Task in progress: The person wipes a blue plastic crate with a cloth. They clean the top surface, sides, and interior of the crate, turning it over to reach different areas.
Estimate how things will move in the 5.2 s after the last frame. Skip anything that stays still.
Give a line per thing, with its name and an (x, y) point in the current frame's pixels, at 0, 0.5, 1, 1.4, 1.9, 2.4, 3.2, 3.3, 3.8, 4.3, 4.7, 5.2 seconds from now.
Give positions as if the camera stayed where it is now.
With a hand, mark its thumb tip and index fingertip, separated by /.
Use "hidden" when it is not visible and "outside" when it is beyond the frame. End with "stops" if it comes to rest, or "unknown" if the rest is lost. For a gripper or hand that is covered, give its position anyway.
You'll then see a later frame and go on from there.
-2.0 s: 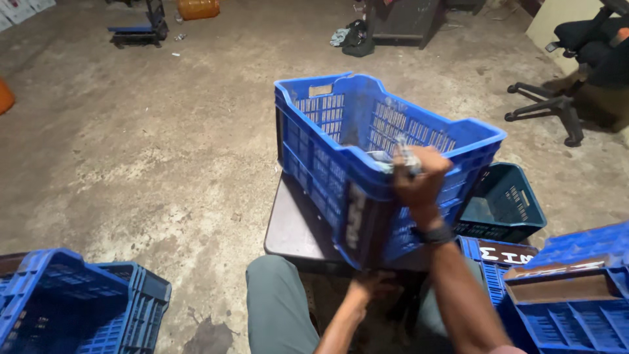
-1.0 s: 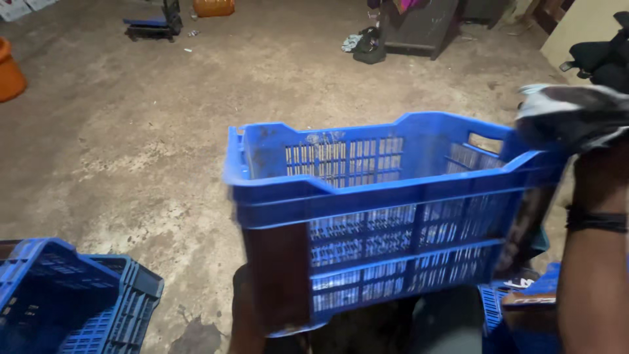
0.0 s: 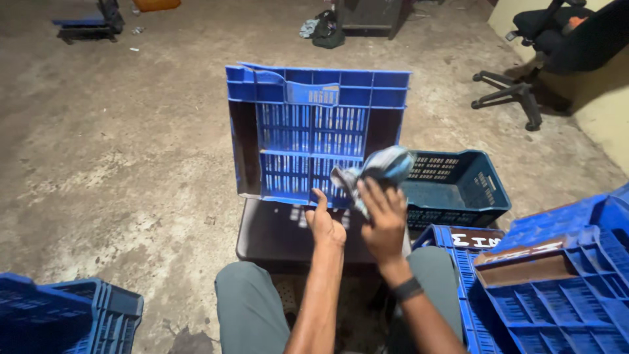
blue plastic crate with brown corners: (316, 136) (331, 138) (336, 146) (336, 143) (345, 131) (350, 133) (347, 148) (351, 148) stops
light blue and grey cloth: (375, 173) (389, 117) (391, 110) (387, 110) (413, 108) (404, 168) (402, 187) (407, 168) (397, 151) (392, 143) (366, 163) (308, 167)
left hand: (318, 189)/(316, 184) (336, 189)/(336, 188) (323, 207)/(318, 199) (313, 203)/(313, 195) (321, 197)/(319, 193) (322, 199)/(322, 196) (322, 214)/(321, 209) (323, 214)/(322, 210) (322, 214)/(321, 211) (322, 212)/(322, 211) (325, 216)/(323, 212) (324, 213)/(316, 198)
right hand: (373, 216)/(362, 186) (410, 119)/(416, 90) (396, 71)/(408, 85) (397, 71)/(408, 87) (410, 145)/(409, 108) (408, 182)/(409, 173) (403, 204)/(409, 190) (406, 176)/(414, 162) (382, 185)/(365, 157) (384, 165)/(375, 153) (363, 184)/(348, 162) (297, 184)/(291, 180)

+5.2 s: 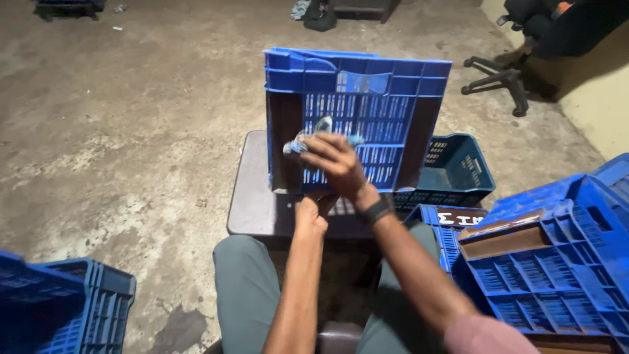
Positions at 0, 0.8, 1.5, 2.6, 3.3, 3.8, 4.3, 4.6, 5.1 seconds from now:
blue plastic crate with brown corners: (354, 123) (360, 122) (358, 112) (345, 127) (342, 131) (340, 132) (338, 130) (344, 129) (344, 127)
light blue and grey cloth: (319, 141) (285, 155) (318, 102) (374, 121) (394, 182) (429, 111) (399, 190) (424, 104) (378, 128)
left hand: (325, 191)/(317, 177) (323, 193)/(323, 188) (320, 179)/(323, 178) (319, 193)/(317, 189) (312, 195)/(311, 192) (311, 200)/(312, 195) (312, 198)/(313, 193) stops
right hand: (308, 158)/(303, 153) (307, 174)/(293, 176) (333, 133)/(317, 130) (376, 121)/(378, 93) (387, 194)/(388, 185) (430, 120)/(434, 102) (402, 203)/(398, 184) (429, 111)/(435, 92) (369, 146)/(361, 131)

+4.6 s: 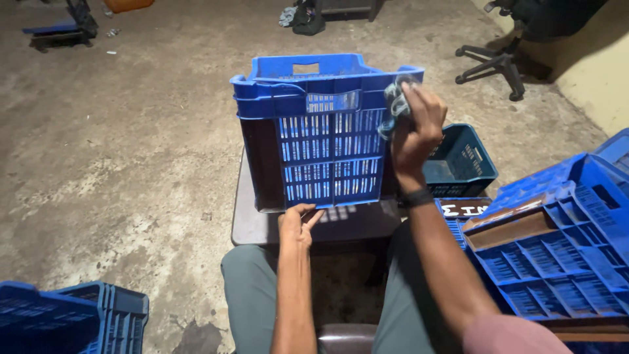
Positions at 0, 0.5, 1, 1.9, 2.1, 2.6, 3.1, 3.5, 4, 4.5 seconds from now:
blue plastic crate with brown corners: (328, 136) (328, 134) (348, 132) (350, 132) (347, 133) (335, 125) (333, 118) (339, 122) (337, 126) (329, 125)
light blue and grey cloth: (396, 104) (355, 133) (309, 88) (299, 84) (277, 94) (333, 103) (304, 147) (275, 129) (343, 151) (340, 160)
left hand: (309, 206)/(310, 200) (308, 204)/(306, 198) (323, 204)/(326, 201) (323, 202)/(326, 201) (321, 202)/(326, 199) (314, 190)/(319, 188) (309, 184)/(307, 178) (315, 192)/(315, 185) (315, 193)/(315, 191) (307, 192)/(308, 192)
right hand: (401, 111)/(405, 91) (350, 151)/(339, 138) (314, 103)/(303, 78) (309, 112)/(299, 87) (274, 127)/(267, 113) (350, 129)/(340, 111) (325, 173)/(312, 166) (309, 130)/(285, 124) (360, 147)/(357, 148) (356, 175)/(349, 166)

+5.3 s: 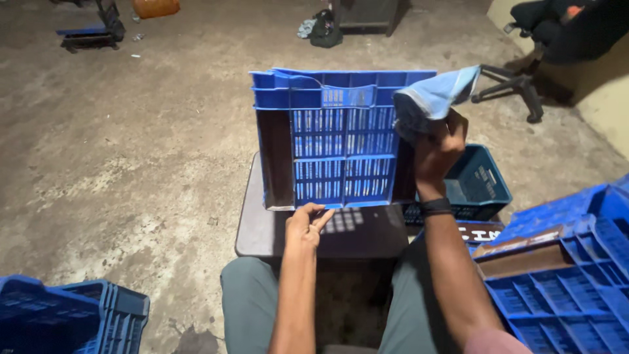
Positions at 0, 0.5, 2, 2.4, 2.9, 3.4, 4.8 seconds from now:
blue plastic crate with brown corners: (342, 140) (349, 133) (357, 130) (356, 137) (357, 143) stops
light blue and grey cloth: (430, 100) (418, 177) (277, 160) (304, 117) (323, 208) (393, 148) (353, 189)
left hand: (319, 206)/(320, 203) (322, 202)/(323, 201) (316, 196)/(320, 187) (325, 202)/(327, 200) (319, 198)/(320, 193) (327, 209)/(322, 201) (326, 207)/(325, 205)
right hand: (427, 125)/(431, 114) (407, 194)/(409, 181) (296, 180)/(282, 170) (336, 115)/(328, 105) (353, 214)/(344, 206) (435, 134)/(438, 121) (348, 219)/(339, 211)

